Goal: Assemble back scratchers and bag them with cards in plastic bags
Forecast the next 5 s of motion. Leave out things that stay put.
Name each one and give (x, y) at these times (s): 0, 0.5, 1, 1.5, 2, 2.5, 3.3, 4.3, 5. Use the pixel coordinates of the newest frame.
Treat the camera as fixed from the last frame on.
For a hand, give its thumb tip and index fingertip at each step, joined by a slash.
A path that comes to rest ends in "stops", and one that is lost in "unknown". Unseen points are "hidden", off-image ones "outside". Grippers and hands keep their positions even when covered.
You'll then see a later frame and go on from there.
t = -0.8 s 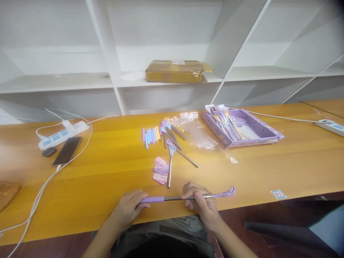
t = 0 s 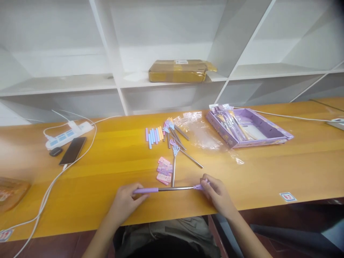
purple telescopic back scratcher: (169, 189) (168, 190) (167, 190) (162, 191) (161, 192) (161, 192) (156, 189) (159, 198) (175, 187)
left hand: (147, 194)/(143, 194) (133, 194)/(135, 198) (135, 194)/(135, 198) (138, 194)/(137, 198) (139, 197)/(137, 201) (139, 196)/(136, 201) (140, 192)/(136, 196) (151, 202)/(161, 194) (98, 204)/(108, 197)
right hand: (200, 178)/(205, 190) (195, 178)/(201, 192) (192, 176)/(198, 191) (185, 176)/(191, 190) (181, 176)/(187, 190) (180, 177)/(182, 189) (176, 191)/(172, 180) (178, 196)/(173, 194) (259, 176)/(252, 178)

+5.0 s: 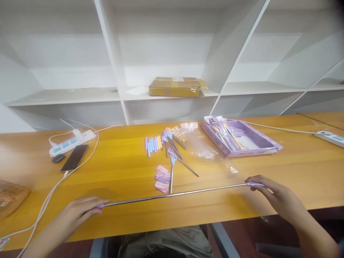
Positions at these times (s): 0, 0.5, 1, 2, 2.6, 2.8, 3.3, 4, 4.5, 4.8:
purple telescopic back scratcher: (173, 194) (171, 194) (167, 190) (172, 187) (169, 187) (162, 194) (155, 192) (155, 193) (157, 199) (156, 198)
left hand: (99, 209)/(109, 203) (102, 197)/(94, 207) (103, 191)/(93, 197) (103, 197)/(104, 193) (149, 191)/(149, 189) (156, 194)/(156, 192) (150, 192)/(149, 192) (151, 196)/(153, 193) (152, 201)/(155, 197) (147, 199)/(149, 197)
right hand: (253, 185)/(248, 187) (252, 187)/(243, 181) (251, 183)/(245, 180) (256, 183)/(255, 182) (207, 186)/(205, 183) (189, 197)/(184, 195) (177, 193)/(180, 198) (179, 194)/(174, 189) (185, 200)/(180, 197) (188, 200)/(179, 196)

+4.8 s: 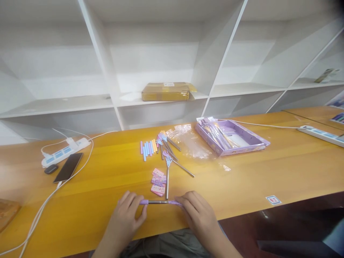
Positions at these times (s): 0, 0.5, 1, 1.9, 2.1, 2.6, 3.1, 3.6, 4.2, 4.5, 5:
purple telescopic back scratcher: (152, 202) (155, 197) (162, 199) (174, 196) (174, 192) (170, 186) (153, 197) (147, 211) (152, 202) (168, 192) (169, 190)
left hand: (143, 203)/(145, 201) (105, 202)/(103, 207) (69, 202)/(68, 212) (91, 210)/(99, 206) (96, 208)/(105, 203) (97, 211)/(108, 200) (146, 200)/(153, 197) (142, 214)/(146, 210) (140, 200)/(139, 202) (90, 203)/(93, 201) (94, 209)/(94, 207)
right hand: (183, 202)/(174, 199) (209, 193)/(202, 191) (247, 192)/(240, 190) (256, 193)/(246, 183) (258, 188)/(246, 177) (246, 171)/(233, 162) (187, 197)/(176, 190) (174, 213)/(169, 210) (186, 202)/(179, 199) unknown

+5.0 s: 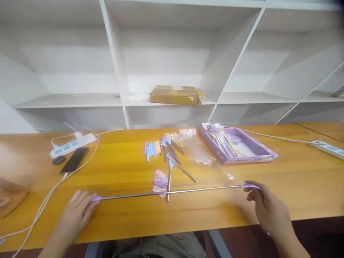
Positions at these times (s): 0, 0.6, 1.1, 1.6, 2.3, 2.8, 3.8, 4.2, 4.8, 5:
purple telescopic back scratcher: (170, 192) (175, 191) (168, 190) (150, 199) (152, 197) (151, 198) (167, 189) (176, 182) (171, 188) (166, 188)
left hand: (96, 203)/(96, 201) (99, 200)/(100, 198) (131, 198)/(134, 196) (148, 201)/(148, 197) (140, 203)/(150, 194) (144, 202)/(147, 199) (101, 191)/(111, 188) (98, 187)/(106, 183) (90, 197)/(91, 197) (121, 200)/(117, 201)
right hand: (254, 189)/(246, 183) (263, 193)/(254, 184) (216, 193)/(209, 183) (181, 199)/(174, 193) (182, 199)/(174, 193) (180, 200)/(176, 196) (235, 191)/(227, 183) (256, 187)/(251, 182) (256, 182)/(252, 181) (218, 182)/(212, 179)

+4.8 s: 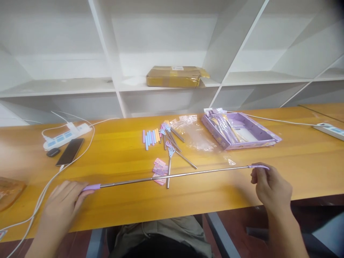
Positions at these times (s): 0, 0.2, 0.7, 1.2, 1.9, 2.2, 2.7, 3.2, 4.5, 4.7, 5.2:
purple telescopic back scratcher: (171, 176) (165, 177) (150, 180) (150, 178) (140, 167) (153, 169) (156, 175) (171, 181) (160, 196) (159, 194) (149, 186)
clear plastic bag: hidden hidden hidden hidden (203, 134) (179, 146) (154, 163) (106, 166) (117, 173) (125, 176) (115, 174)
left hand: (87, 189)/(88, 189) (119, 190)/(116, 191) (139, 187)/(135, 189) (139, 183)/(138, 188) (129, 180)/(133, 174) (139, 184)/(147, 174) (165, 205)/(165, 209) (124, 178)/(126, 179) (134, 180)/(134, 180) (137, 183)/(138, 180) (130, 179)/(129, 178)
right hand: (260, 167)/(254, 167) (220, 169)/(214, 166) (180, 178)/(173, 172) (198, 154)/(191, 152) (215, 131)/(212, 132) (181, 167)/(178, 170) (158, 182)/(153, 185) (177, 190)/(175, 197) (169, 203)/(166, 200) (169, 202)/(163, 197) (169, 194)/(167, 198)

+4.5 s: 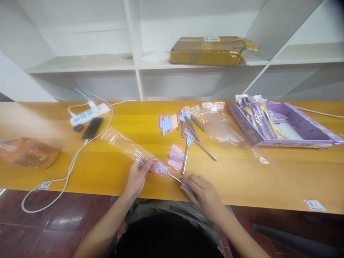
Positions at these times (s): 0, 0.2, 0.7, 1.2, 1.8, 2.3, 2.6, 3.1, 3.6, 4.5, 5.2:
purple telescopic back scratcher: (175, 178) (174, 177) (165, 168) (155, 166) (156, 167) (153, 167) (150, 165) (152, 163) (156, 164) (161, 165) (158, 167)
clear plastic bag: (134, 152) (141, 156) (133, 153) (129, 154) (137, 154) (147, 166) (146, 162) (149, 162) (154, 163) (156, 158) (151, 159)
left hand: (150, 161)/(149, 160) (154, 163)/(154, 161) (147, 159)/(146, 159) (152, 163)/(151, 162) (153, 162)/(151, 162) (168, 172)/(167, 172) (166, 170)/(164, 169) (164, 168)/(162, 167) (166, 169)/(167, 168) (180, 188)/(179, 182) (178, 187)/(176, 188)
right hand: (183, 187)/(180, 183) (183, 185)/(178, 180) (184, 179)/(181, 182) (179, 179)/(176, 179) (183, 182)/(180, 182) (181, 178)/(186, 173) (182, 186)/(183, 168) (187, 181)/(183, 169) (181, 196)/(177, 190) (177, 185)/(179, 173) (182, 180)/(180, 191)

